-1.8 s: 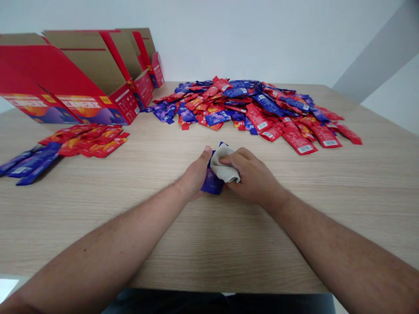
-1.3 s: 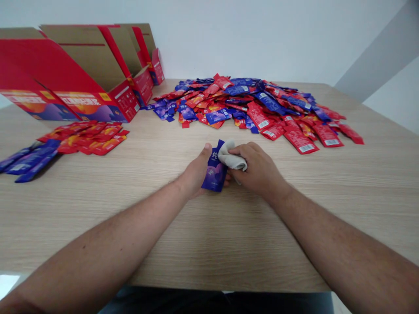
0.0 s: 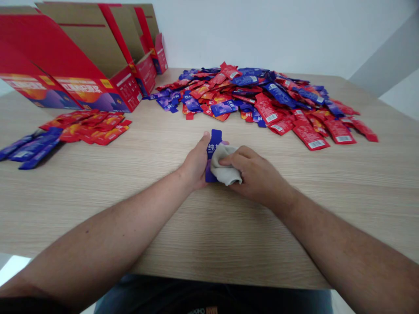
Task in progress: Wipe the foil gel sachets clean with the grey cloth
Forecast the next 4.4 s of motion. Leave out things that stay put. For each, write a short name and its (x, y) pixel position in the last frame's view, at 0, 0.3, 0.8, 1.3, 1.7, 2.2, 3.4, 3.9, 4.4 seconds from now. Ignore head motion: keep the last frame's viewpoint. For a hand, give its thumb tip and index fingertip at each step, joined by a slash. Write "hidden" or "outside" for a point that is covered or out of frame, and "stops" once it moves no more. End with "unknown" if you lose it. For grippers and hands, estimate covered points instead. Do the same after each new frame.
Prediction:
blue-purple foil gel sachet: (214, 159) (213, 159) (215, 157) (216, 160) (216, 158) (217, 163) (218, 171) (219, 169) (216, 167)
grey cloth: (225, 166) (226, 165) (223, 164) (222, 172) (222, 172) (232, 156) (228, 162) (233, 154) (224, 169)
left hand: (207, 132)/(229, 143) (207, 132)/(228, 143) (206, 130)/(232, 143) (208, 130)/(236, 142) (209, 130)/(234, 142) (211, 133)/(235, 143) (217, 133)/(236, 145) (219, 135)/(237, 149) (219, 135)/(230, 150)
right hand: (227, 181)/(218, 165) (226, 180)/(218, 165) (224, 179)/(215, 164) (225, 180)/(215, 165) (226, 183)/(216, 169) (230, 172)/(224, 157) (230, 170)/(223, 155) (232, 167)/(225, 152) (227, 180)/(216, 166)

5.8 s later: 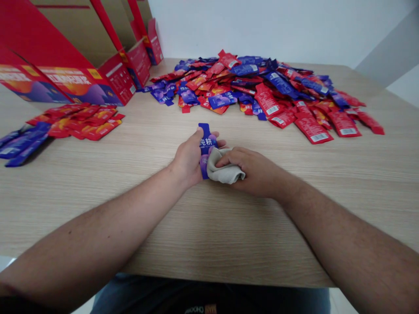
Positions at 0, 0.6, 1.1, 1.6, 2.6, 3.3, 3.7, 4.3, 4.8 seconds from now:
blue-purple foil gel sachet: (208, 153) (222, 134) (224, 145) (222, 144) (218, 153) (221, 160) (221, 163) (222, 162) (217, 155)
grey cloth: (224, 167) (235, 155) (244, 141) (228, 155) (227, 158) (234, 152) (228, 160) (235, 151) (229, 157)
left hand: (200, 127)/(217, 133) (223, 135)/(230, 136) (219, 127)/(238, 141) (212, 128)/(231, 134) (212, 128)/(235, 136) (215, 131)/(236, 145) (215, 131)/(236, 142) (218, 134)/(237, 148) (215, 134)/(224, 142)
right hand: (226, 181)/(216, 171) (231, 160)/(228, 150) (237, 147)/(238, 138) (230, 169)/(222, 155) (230, 170)/(222, 155) (235, 165)/(227, 151) (228, 175)/(219, 161) (235, 162)/(226, 149) (232, 170)/(222, 155)

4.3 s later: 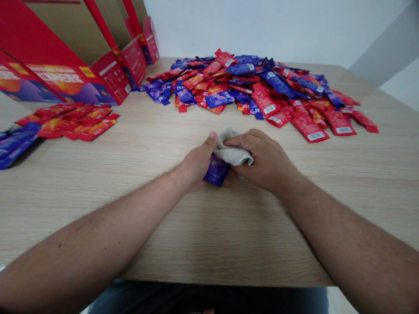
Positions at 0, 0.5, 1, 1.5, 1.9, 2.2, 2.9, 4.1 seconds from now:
blue-purple foil gel sachet: (219, 162) (214, 155) (211, 150) (210, 149) (211, 149) (211, 148) (215, 151) (218, 152)
grey cloth: (232, 151) (226, 156) (230, 153) (223, 168) (223, 159) (220, 162) (228, 157) (232, 161)
left hand: (215, 133)/(234, 148) (212, 134)/(221, 141) (208, 134)/(218, 137) (206, 132)/(222, 135) (209, 133)/(221, 136) (209, 133)/(220, 137) (212, 134)/(222, 138) (219, 135)/(226, 145)
right hand: (232, 162)/(224, 148) (229, 170)/(219, 155) (231, 169)/(223, 154) (227, 177)/(219, 167) (225, 173)/(217, 160) (223, 174)/(215, 161) (231, 170)/(221, 159) (233, 173)/(226, 161)

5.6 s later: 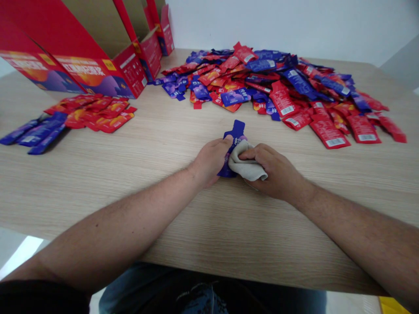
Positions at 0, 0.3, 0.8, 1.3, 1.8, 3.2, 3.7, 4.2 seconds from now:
blue-purple foil gel sachet: (232, 152) (232, 151) (232, 152) (231, 152) (230, 152) (230, 150) (230, 159) (223, 152)
grey cloth: (245, 162) (245, 163) (245, 163) (245, 160) (243, 159) (235, 159) (248, 146) (231, 174)
left hand: (232, 135)/(239, 145) (233, 135)/(238, 146) (233, 134)/(238, 147) (234, 130)/(240, 143) (231, 133)/(240, 139) (229, 134)/(240, 141) (226, 129)/(246, 147) (224, 134)/(236, 137)
right hand: (245, 175)/(238, 162) (245, 175)/(238, 162) (245, 174)/(239, 162) (245, 171)/(238, 158) (244, 172)/(235, 158) (240, 170)/(228, 156) (245, 159)/(237, 143) (237, 183)/(226, 173)

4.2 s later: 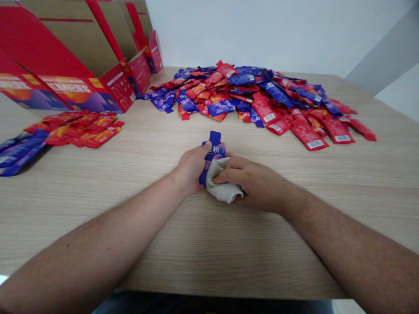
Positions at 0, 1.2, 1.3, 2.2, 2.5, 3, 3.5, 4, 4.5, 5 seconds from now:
blue-purple foil gel sachet: (212, 160) (219, 173) (217, 175) (214, 165) (208, 162) (213, 169) (220, 168) (218, 163) (219, 168) (215, 161)
grey cloth: (222, 181) (240, 152) (230, 162) (231, 166) (242, 154) (247, 157) (249, 155) (234, 159) stops
left hand: (212, 143)/(224, 145) (220, 141)/(236, 157) (219, 141)/(233, 154) (212, 140)/(227, 145) (200, 128)/(226, 141) (226, 131)/(220, 149) (233, 148)/(223, 145) (219, 140)/(232, 147) (213, 140)/(232, 156) (209, 137)/(225, 146)
right hand: (229, 191)/(216, 181) (239, 163)/(230, 151) (234, 170)/(224, 156) (235, 179)/(223, 167) (242, 160)/(234, 150) (239, 162)/(236, 150) (243, 161)/(236, 146) (230, 165)/(230, 155) (237, 171)/(227, 158) (236, 169)/(229, 156)

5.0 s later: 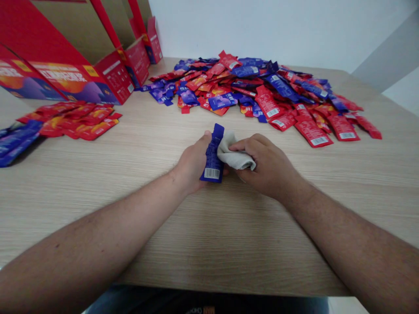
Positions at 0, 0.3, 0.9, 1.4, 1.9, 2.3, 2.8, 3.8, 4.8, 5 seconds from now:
blue-purple foil gel sachet: (214, 156) (211, 155) (213, 151) (211, 152) (209, 154) (201, 149) (210, 146) (207, 145) (211, 151) (211, 145)
grey cloth: (234, 154) (224, 162) (218, 176) (221, 168) (225, 161) (226, 163) (225, 164) (232, 155) (228, 157) (218, 170)
left hand: (209, 132)/(225, 141) (204, 130)/(221, 136) (204, 130)/(224, 137) (204, 129)/(223, 137) (199, 129)/(220, 135) (187, 126)/(209, 131) (202, 126)/(220, 133) (195, 121)/(217, 128) (203, 128)/(224, 135) (204, 127)/(226, 139)
right hand: (236, 165)/(229, 151) (227, 176)/(219, 162) (222, 186)/(211, 173) (224, 182)/(213, 169) (227, 176)/(218, 163) (227, 177)/(220, 166) (228, 175)/(220, 164) (233, 167)/(226, 155) (228, 172)/(220, 156) (223, 182)/(213, 167)

